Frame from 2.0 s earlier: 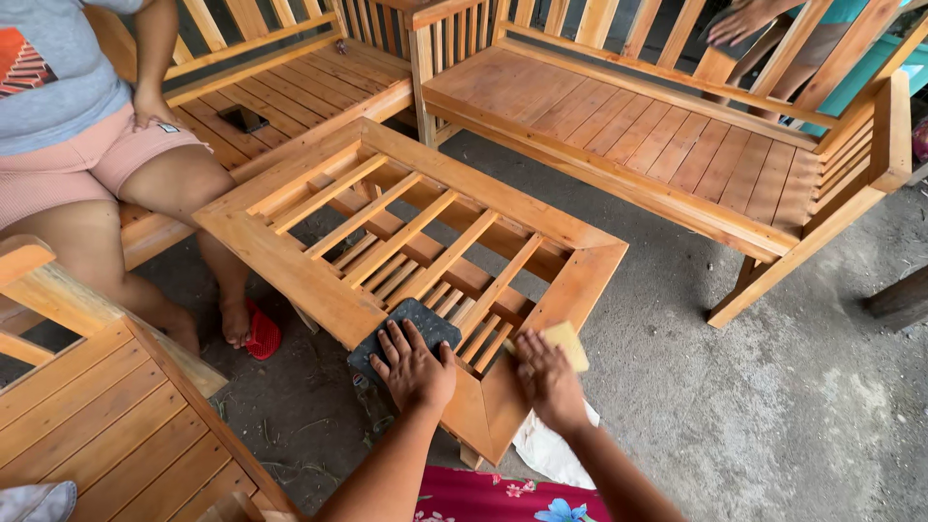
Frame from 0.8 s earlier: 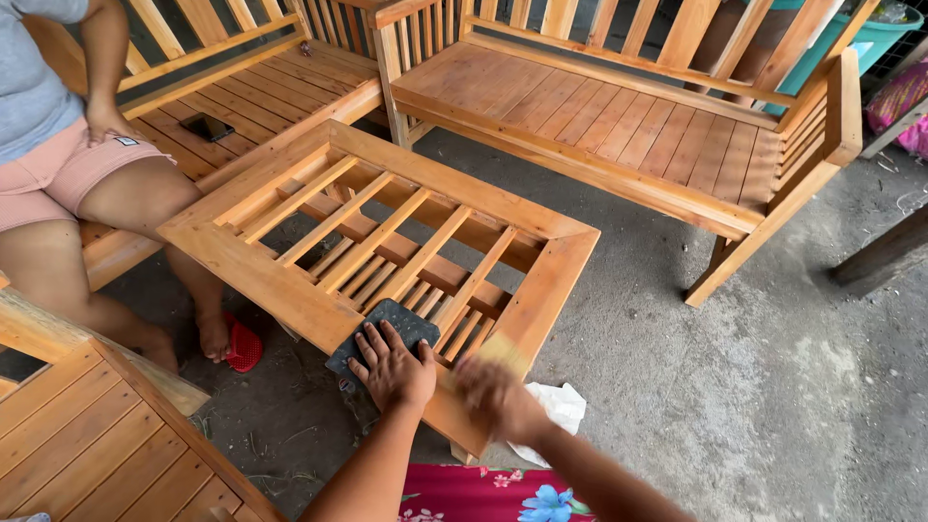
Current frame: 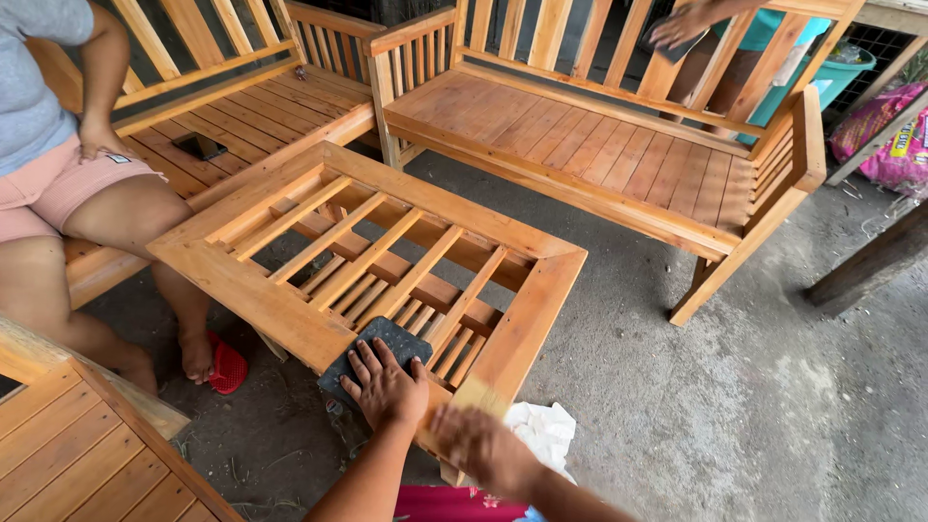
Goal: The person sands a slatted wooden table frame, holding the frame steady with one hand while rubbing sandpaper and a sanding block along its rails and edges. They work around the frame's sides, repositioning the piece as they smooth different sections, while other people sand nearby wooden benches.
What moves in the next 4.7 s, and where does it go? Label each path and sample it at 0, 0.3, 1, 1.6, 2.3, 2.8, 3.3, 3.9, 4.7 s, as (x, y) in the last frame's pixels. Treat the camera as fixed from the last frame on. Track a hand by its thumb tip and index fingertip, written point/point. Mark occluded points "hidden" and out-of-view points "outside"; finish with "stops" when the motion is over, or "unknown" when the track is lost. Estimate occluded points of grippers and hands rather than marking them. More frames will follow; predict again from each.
yellow-backed sandpaper piece: (474, 407) (487, 391) (521, 356) (494, 386) (518, 354) (526, 351) (511, 362) (464, 414) (476, 438)
right hand: (465, 436)/(449, 409) (468, 421)/(461, 388) (484, 391)/(478, 364) (470, 422)/(468, 387) (491, 396)/(480, 380) (487, 388)/(481, 366) (495, 385)/(478, 366) (462, 434)/(444, 424) (478, 451)/(462, 422)

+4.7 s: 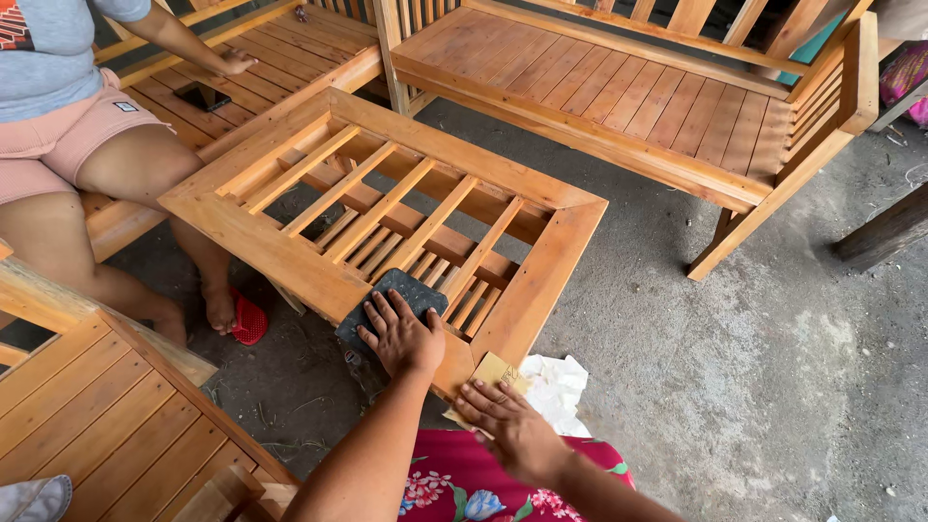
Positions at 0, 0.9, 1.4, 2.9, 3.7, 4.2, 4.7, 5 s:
yellow-backed sandpaper piece: (490, 387) (496, 347) (531, 296) (496, 327) (533, 298) (548, 308) (497, 373) (528, 317)
right hand: (493, 398)/(476, 372) (490, 361)/(475, 369) (522, 321)/(507, 308) (489, 363)/(474, 337) (511, 331)/(501, 312) (528, 350)/(513, 330) (474, 423)/(459, 391) (491, 345)/(490, 312)

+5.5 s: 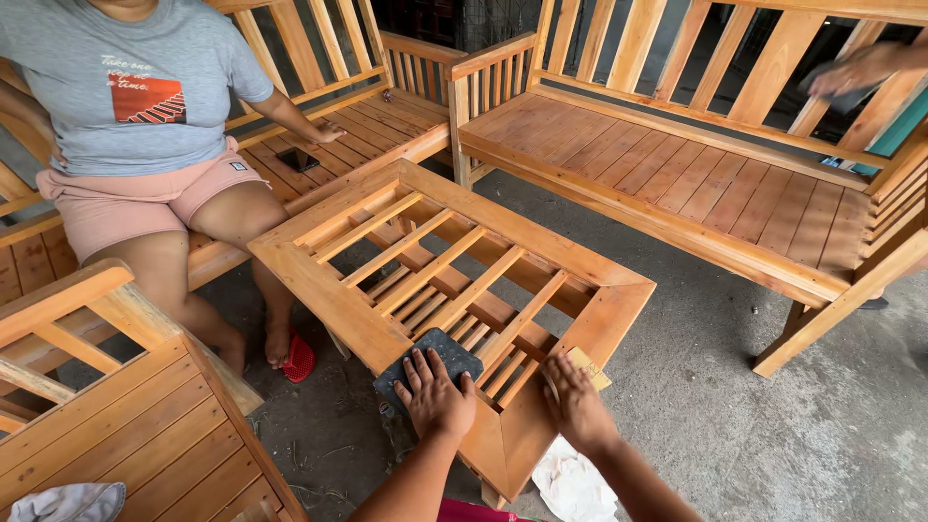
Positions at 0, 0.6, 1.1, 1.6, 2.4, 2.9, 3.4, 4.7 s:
yellow-backed sandpaper piece: (580, 373) (501, 423) (511, 411) (526, 395) (493, 437) (509, 416) (530, 397) (528, 424)
right hand: (545, 405)/(544, 374) (511, 452)/(495, 425) (502, 442)/(497, 417) (523, 416)/(514, 389) (496, 461)/(483, 430) (511, 452)/(497, 427) (518, 434)/(510, 406) (533, 465)/(522, 425)

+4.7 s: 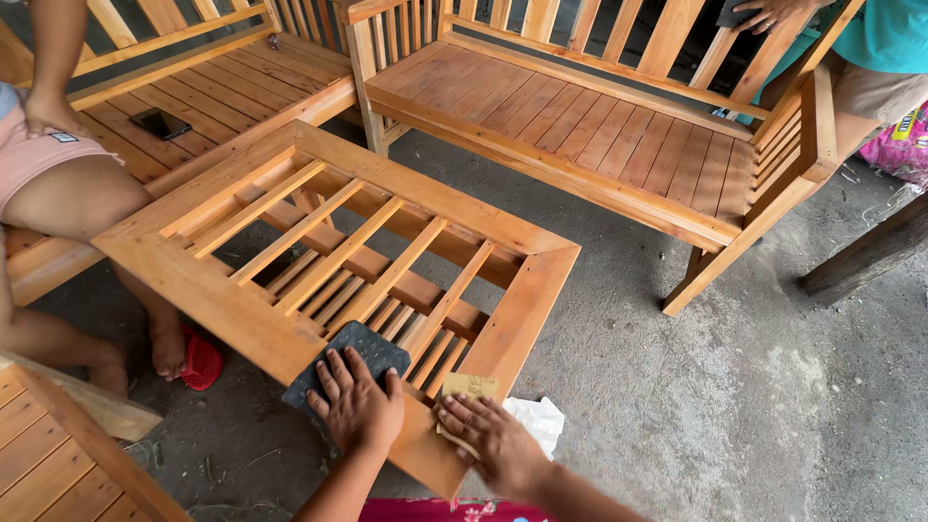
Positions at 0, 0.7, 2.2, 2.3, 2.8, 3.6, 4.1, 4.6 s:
yellow-backed sandpaper piece: (465, 397) (563, 252) (535, 313) (528, 325) (502, 364) (493, 379) (486, 387) (487, 419)
left hand: (390, 372)/(343, 348) (381, 387)/(331, 365) (384, 372)/(335, 346) (386, 370)/(338, 345) (391, 357)/(345, 330) (387, 353)/(341, 327) (378, 354)/(332, 328) (369, 357)/(321, 330)
right hand: (474, 436)/(460, 399) (532, 269)/(538, 245) (527, 344)/(512, 328) (508, 362)/(514, 329) (468, 414)/(480, 372) (464, 402)/(497, 378) (452, 402)/(491, 371) (471, 418)/(506, 400)

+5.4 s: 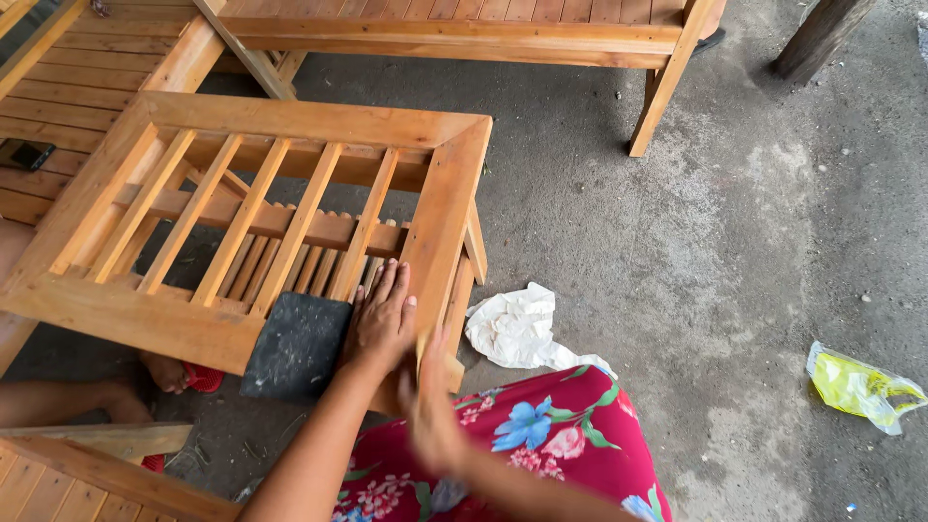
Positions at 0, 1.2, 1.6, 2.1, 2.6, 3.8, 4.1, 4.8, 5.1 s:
yellow-backed sandpaper piece: (428, 355) (459, 238) (448, 262) (458, 238) (465, 194) (479, 145) (478, 170) (480, 153) (450, 283)
left hand: (411, 297)/(401, 261) (413, 293)/(403, 256) (411, 298)/(402, 258) (427, 277)/(405, 248) (422, 282)/(398, 252) (421, 286)/(398, 257) (424, 284)/(400, 255) (429, 278)/(406, 249) (427, 277)/(408, 245)
right hand: (411, 364)/(441, 315) (439, 253)/(463, 225) (428, 278)/(465, 240) (440, 251)/(470, 224) (448, 209)/(482, 181) (464, 160)/(492, 134) (462, 186)/(490, 159) (462, 167)/(490, 141) (439, 299)/(468, 264)

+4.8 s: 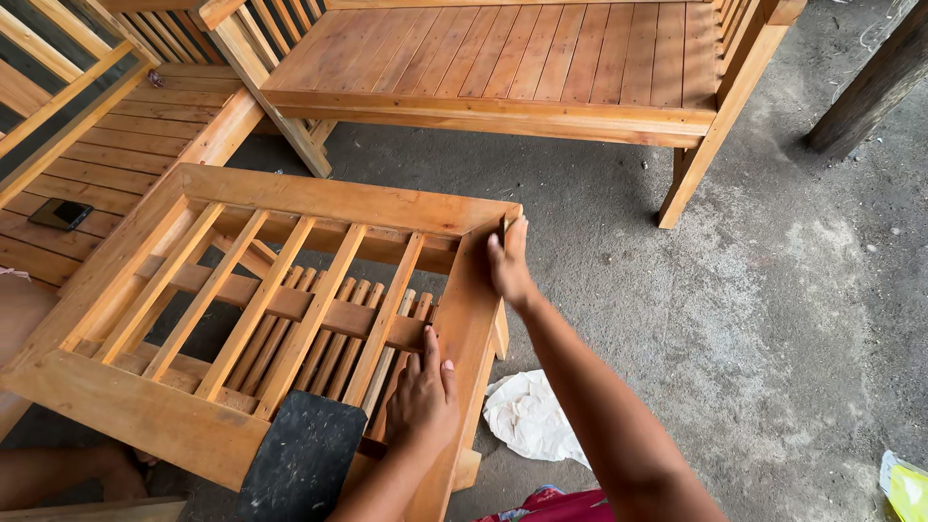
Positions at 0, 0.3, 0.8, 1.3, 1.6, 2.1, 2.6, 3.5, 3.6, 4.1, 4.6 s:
yellow-backed sandpaper piece: (506, 228) (471, 367) (493, 435) (447, 465) (459, 435) (470, 464) (455, 492) (461, 439) (470, 417) (455, 484) (452, 480)
left hand: (448, 362)/(425, 327) (446, 358)/(428, 321) (431, 392)/(422, 358) (435, 382)/(429, 347) (439, 379)/(433, 344) (438, 380)/(434, 347) (432, 379)/(428, 347) (431, 381)/(427, 347) (432, 384)/(428, 350) stops
right hand: (487, 242)/(516, 215) (458, 385)/(491, 345) (501, 460)/(503, 486) (438, 458)/(452, 421) (443, 450)/(451, 411) (480, 463)/(483, 449) (456, 477)/(460, 485) (470, 414)/(458, 431) (473, 412)/(458, 428) (473, 418)/(461, 432) (472, 423)/(459, 441)

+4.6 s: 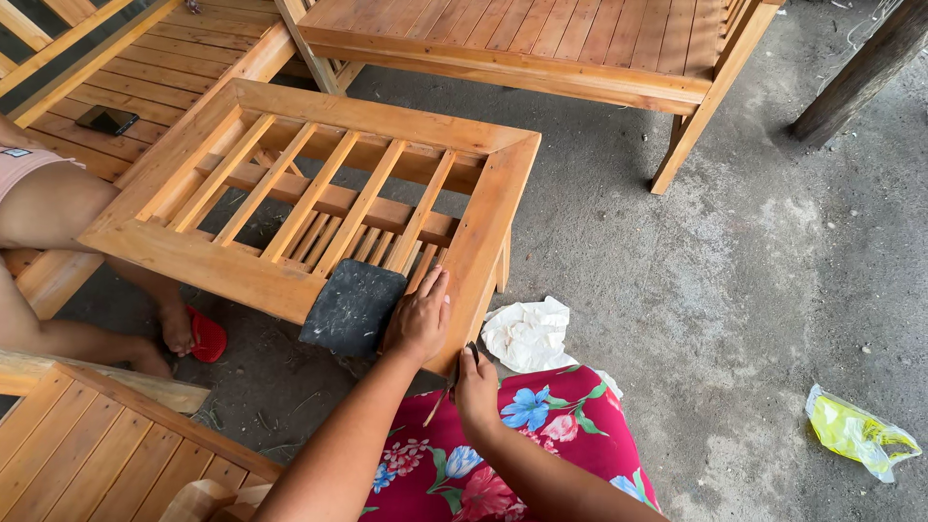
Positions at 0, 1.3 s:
yellow-backed sandpaper piece: (454, 377) (489, 263)
left hand: (446, 295)/(444, 269) (428, 325)/(428, 291)
right hand: (474, 333)/(461, 347) (503, 237)/(494, 251)

